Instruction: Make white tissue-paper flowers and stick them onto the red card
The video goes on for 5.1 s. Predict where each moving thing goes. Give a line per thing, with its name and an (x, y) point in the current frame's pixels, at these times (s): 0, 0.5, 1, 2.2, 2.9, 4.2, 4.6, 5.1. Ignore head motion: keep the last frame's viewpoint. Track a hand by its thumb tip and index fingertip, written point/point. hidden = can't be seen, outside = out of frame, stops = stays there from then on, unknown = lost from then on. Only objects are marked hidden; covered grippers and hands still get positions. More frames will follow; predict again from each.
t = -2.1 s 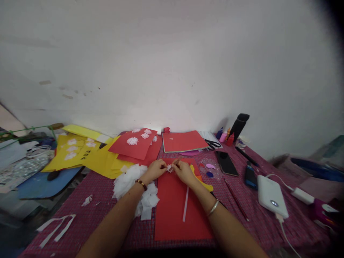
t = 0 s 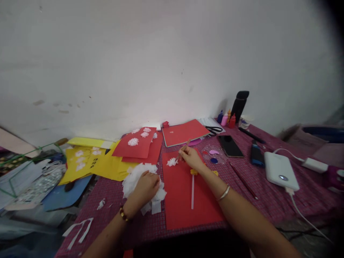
thin wooden stick: (184, 150) (188, 146) (194, 143) (184, 150) (182, 152) (188, 146) (184, 148) (179, 152)
white tissue-paper square: hidden hidden hidden hidden hidden (162, 170) (167, 179) (167, 179)
left hand: (157, 181)/(158, 184) (164, 159)/(164, 158) (163, 176)/(164, 175) (166, 165)/(167, 161) (157, 183)/(158, 185) (158, 169)/(161, 156) (158, 171)/(162, 165) (160, 172)/(159, 173)
right hand: (179, 151)/(180, 154) (184, 144)/(184, 148) (189, 142)/(188, 145) (180, 153)/(178, 157) (178, 155)/(179, 159) (183, 147)/(183, 150) (176, 152)/(178, 157) (172, 155)/(174, 161)

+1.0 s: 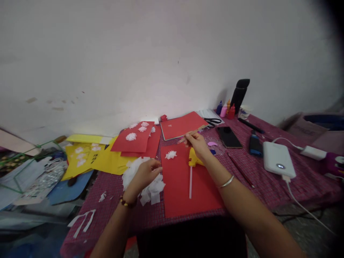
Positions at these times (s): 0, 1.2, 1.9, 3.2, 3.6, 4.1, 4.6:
thin wooden stick: (191, 135) (182, 143) (180, 144) (185, 139) (181, 141) (176, 144) (176, 146)
white tissue-paper square: hidden hidden hidden (160, 163) (165, 171) stops
left hand: (161, 168)/(162, 167) (164, 158)/(165, 154) (156, 175)/(156, 178) (156, 162)/(158, 150) (156, 164)/(160, 158) (158, 165)/(158, 166) (159, 165)/(162, 162)
right hand: (186, 134)/(185, 138) (177, 146)/(176, 149) (176, 148)/(177, 151) (180, 139)/(181, 143) (173, 144)/(176, 149) (169, 148)/(172, 154) (168, 150)/(171, 154)

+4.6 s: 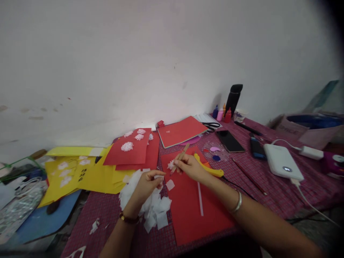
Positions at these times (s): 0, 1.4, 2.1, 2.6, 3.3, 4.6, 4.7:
white tissue-paper square: (159, 178) (161, 170) (164, 173) (171, 170) (175, 167) stops
left hand: (163, 179)/(165, 175) (159, 172)/(156, 167) (164, 174)/(161, 176) (167, 177)/(167, 182) (166, 180)/(169, 180) (169, 186)/(170, 183) (169, 186)/(169, 186)

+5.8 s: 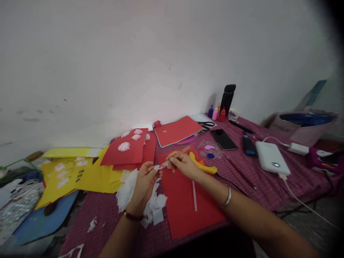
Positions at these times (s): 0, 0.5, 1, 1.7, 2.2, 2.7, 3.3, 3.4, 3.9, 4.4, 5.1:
white tissue-paper square: (158, 168) (158, 169) (157, 168) (163, 169) (161, 169) (164, 170) (166, 169) (167, 170) (169, 169) (175, 166) (174, 163)
left hand: (158, 169)/(154, 164) (158, 168)/(155, 167) (158, 169)/(155, 162) (161, 171)/(161, 167) (160, 171)/(159, 168) (164, 175)/(165, 171) (165, 173)/(166, 173) (165, 173)/(166, 173) (164, 174)/(168, 173) (169, 184)/(170, 183) (169, 184)/(171, 183)
right hand: (170, 158)/(167, 162) (168, 161)/(166, 163) (169, 159)/(168, 160) (170, 157)/(171, 161) (169, 160)/(169, 162) (169, 161)/(166, 164) (169, 161)/(168, 165) (170, 164)/(168, 166) (170, 158)/(173, 165) (179, 160)/(177, 162) (177, 160)/(175, 164)

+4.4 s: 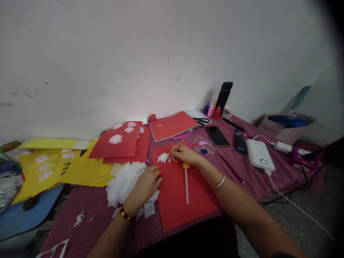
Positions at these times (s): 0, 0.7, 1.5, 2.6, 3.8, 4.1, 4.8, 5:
thin wooden stick: (177, 148) (173, 150) (173, 150) (176, 146) (174, 151) (170, 157) (169, 161) (171, 159)
white tissue-paper square: hidden hidden hidden (144, 166) (151, 171) (151, 170) (155, 172) (156, 167)
left hand: (162, 178)/(163, 177) (162, 177)/(164, 177) (161, 178)/(163, 178) (142, 167)/(144, 169) (151, 169)/(150, 166) (152, 173)/(152, 162) (151, 167)/(151, 172) (147, 170)/(148, 172)
right hand: (173, 154)/(171, 157) (171, 155)/(169, 158) (170, 153)/(168, 157) (169, 150)/(169, 155) (164, 155)/(163, 160) (161, 161)/(157, 163) (158, 166)/(158, 168) (160, 163)/(159, 165)

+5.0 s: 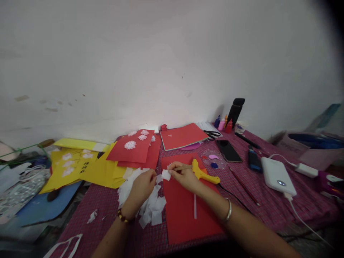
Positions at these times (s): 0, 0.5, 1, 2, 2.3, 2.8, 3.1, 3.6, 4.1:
thin wooden stick: (181, 168) (180, 170) (179, 171) (181, 177) (182, 177) (183, 177) (183, 175) (182, 178) (189, 168)
white tissue-paper square: (166, 175) (166, 177) (165, 178) (164, 178) (159, 176) (161, 177) (164, 175) (165, 178) (159, 172)
left hand: (157, 177)/(158, 179) (162, 172)/(162, 184) (163, 174)/(160, 181) (164, 176)/(162, 173) (159, 172)/(157, 171) (158, 171)/(157, 171) (161, 173)/(161, 175) (164, 175)/(167, 176) (160, 171)/(159, 169)
right hand: (170, 171)/(169, 173) (170, 173)/(168, 175) (169, 174)/(167, 176) (166, 178)/(167, 180) (167, 178)/(169, 181) (166, 180)/(169, 182) (168, 177)/(170, 180) (168, 179)/(170, 182) (175, 166)/(173, 167)

